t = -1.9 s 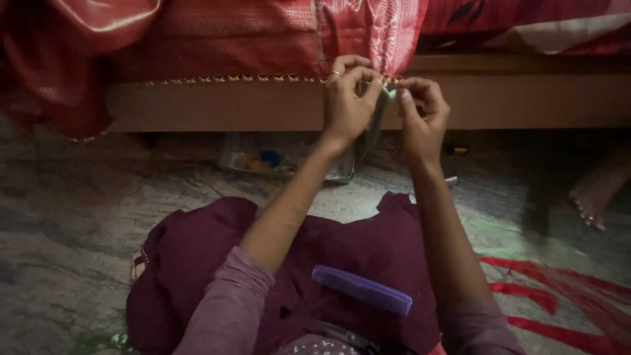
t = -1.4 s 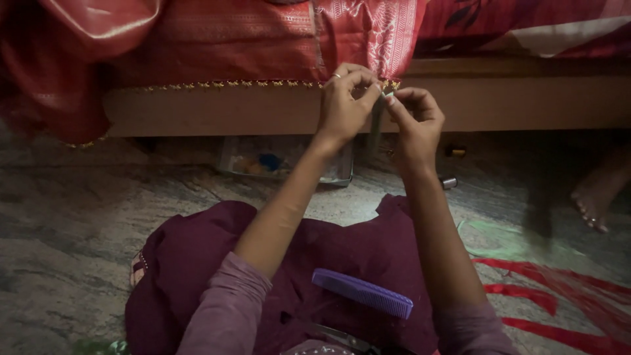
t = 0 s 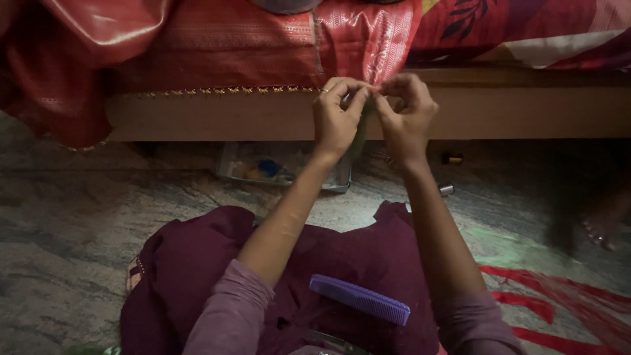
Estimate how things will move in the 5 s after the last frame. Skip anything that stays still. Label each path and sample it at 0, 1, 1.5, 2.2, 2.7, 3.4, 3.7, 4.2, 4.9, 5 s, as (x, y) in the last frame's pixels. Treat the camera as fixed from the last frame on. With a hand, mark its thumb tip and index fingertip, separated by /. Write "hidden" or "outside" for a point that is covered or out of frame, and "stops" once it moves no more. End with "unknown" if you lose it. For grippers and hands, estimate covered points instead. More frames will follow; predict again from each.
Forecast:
large black-handled scissors: (340, 345) (340, 345) (340, 345) (340, 345) (340, 345) (340, 345) (340, 345) (340, 345) (359, 354) outside
light green thread bundle: (363, 128) (366, 129) (368, 130) (375, 129) (383, 137) (372, 145) (373, 140) (371, 148) (367, 135) (366, 145)
left hand: (365, 88)/(366, 87) (370, 93)/(368, 98) (369, 94)/(367, 95) (368, 92)/(365, 92) (391, 92)/(399, 108) (359, 91)/(371, 103) (368, 116)/(370, 123) (370, 126)/(371, 126) (363, 121)/(366, 122) (365, 123)/(366, 124)
right hand: (375, 91)/(385, 86) (379, 108)/(379, 101) (381, 107)/(384, 104) (398, 101)/(401, 97) (403, 103)/(410, 99) (394, 109)/(393, 109) (389, 125)/(393, 125) (373, 152)/(379, 149) outside outside

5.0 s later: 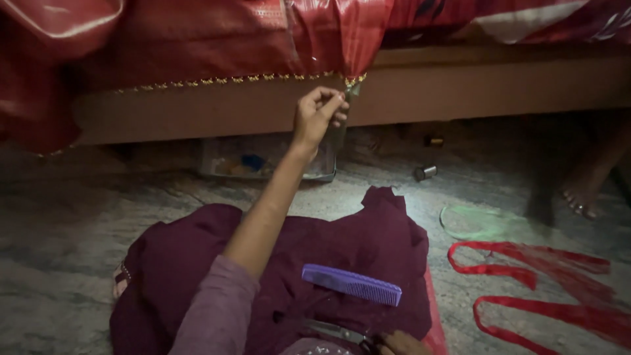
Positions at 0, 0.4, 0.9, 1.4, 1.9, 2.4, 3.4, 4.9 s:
large black-handled scissors: (351, 336) (373, 317) (393, 159) (403, 164) (386, 190) (392, 192) (379, 158) (384, 198)
light green thread bundle: (344, 120) (346, 119) (346, 116) (342, 94) (351, 83) (345, 95) (337, 111) (341, 97)
left hand: (340, 96)/(342, 97) (338, 96)/(343, 98) (335, 96)/(342, 99) (331, 133)/(320, 134) (354, 82)/(346, 67) (340, 86)/(340, 85) (333, 88)/(336, 89) (282, 108)/(281, 101)
right hand: (383, 351)/(377, 339) (394, 344)/(395, 327) (415, 191)/(419, 207) (424, 192)/(424, 212) (399, 219)/(398, 232) (399, 219)/(399, 235) (409, 189)/(407, 204) (387, 225)/(392, 234)

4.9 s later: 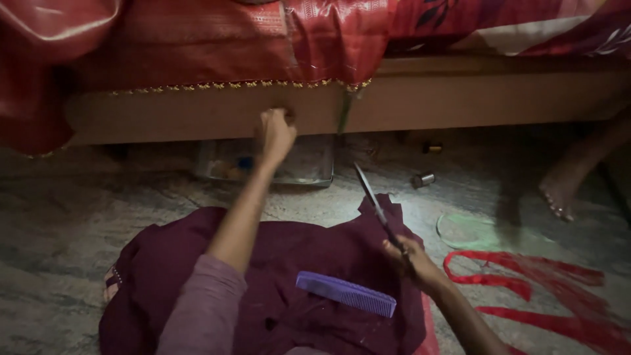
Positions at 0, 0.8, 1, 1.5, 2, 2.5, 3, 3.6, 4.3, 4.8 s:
large black-handled scissors: (383, 217) (378, 228) (380, 228) (390, 223) (447, 162) (429, 120) (427, 115) (428, 118) (432, 125) (427, 139)
light green thread bundle: (344, 112) (352, 115) (352, 121) (351, 122) (348, 129) (349, 129) (351, 129) (353, 131) (351, 137) (340, 142)
left hand: (285, 120)/(285, 114) (358, 93)/(359, 90) (358, 91)/(359, 90) (358, 93)/(367, 97) (357, 102)/(366, 104) (355, 103)/(364, 104) (357, 104)/(367, 107) (357, 105)/(367, 107) (356, 108)/(366, 111) (342, 116)/(348, 116)
right hand: (386, 242)/(390, 252) (377, 248)/(383, 258) (378, 248)/(384, 258) (393, 240)/(393, 254) (449, 195)/(464, 185) (448, 164)/(462, 140) (469, 151)/(464, 116) (457, 160)/(469, 134) (487, 158)/(492, 138) (475, 172)/(470, 159)

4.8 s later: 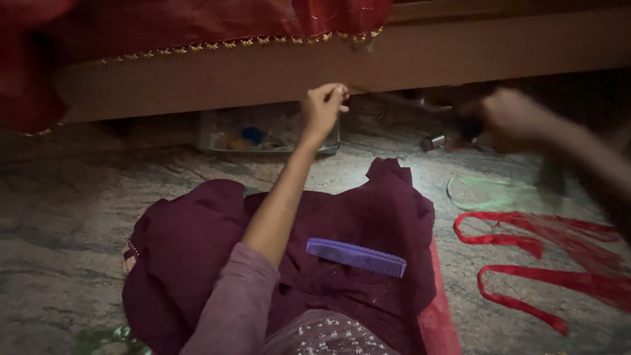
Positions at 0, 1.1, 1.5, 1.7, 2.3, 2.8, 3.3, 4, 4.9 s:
large black-handled scissors: (429, 106) (357, 290) stops
light green thread bundle: (339, 116) (330, 142) (371, 198) stops
left hand: (339, 88)/(346, 87) (316, 104)/(325, 104) (258, 125)/(254, 130) (247, 135)/(245, 137) (371, 59)/(372, 55) (341, 41)/(349, 40) (348, 30)/(366, 30) (387, 58)/(391, 55) (341, 31)/(388, 25)
right hand: (480, 138)/(476, 125) (337, 173)/(337, 178) (386, 216)/(390, 214) stops

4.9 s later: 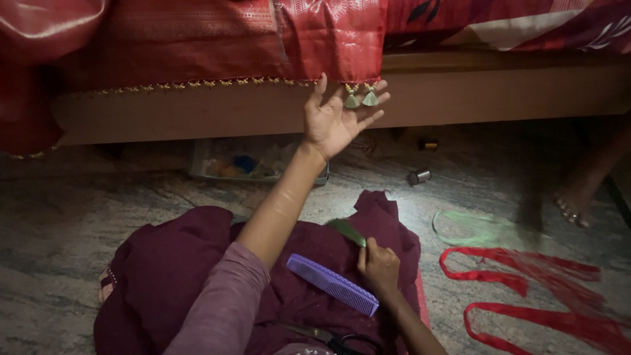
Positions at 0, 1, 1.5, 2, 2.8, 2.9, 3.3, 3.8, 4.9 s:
left hand: (319, 76)/(366, 70) (324, 82)/(341, 71) (348, 93)/(354, 94) (347, 88)/(345, 89) (366, 91)/(365, 90) (368, 93)/(368, 93) (366, 93)/(368, 94) (323, 80)/(338, 77) (315, 79)/(358, 76)

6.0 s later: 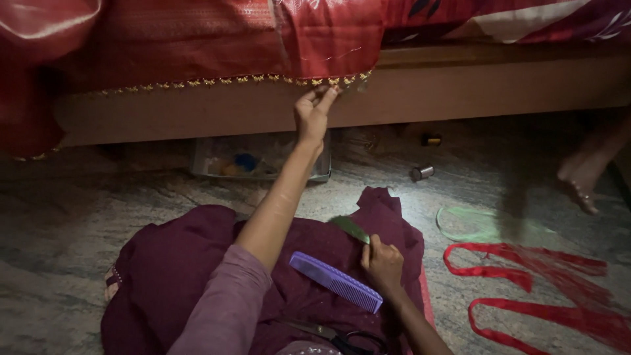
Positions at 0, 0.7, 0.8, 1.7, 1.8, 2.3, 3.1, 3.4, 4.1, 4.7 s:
light green thread bundle: (352, 229) (352, 228) (353, 228) (354, 230) (353, 227) (352, 180) (336, 139) (328, 140) (329, 139) (324, 137)
right hand: (367, 244)/(372, 248) (367, 242)/(372, 247) (366, 243)/(372, 247) (381, 253)/(381, 240) (377, 246)/(373, 240) (343, 146)/(342, 141) (333, 104)/(333, 99) (331, 103)/(332, 98) (332, 106)/(332, 101) (327, 103)/(327, 94)

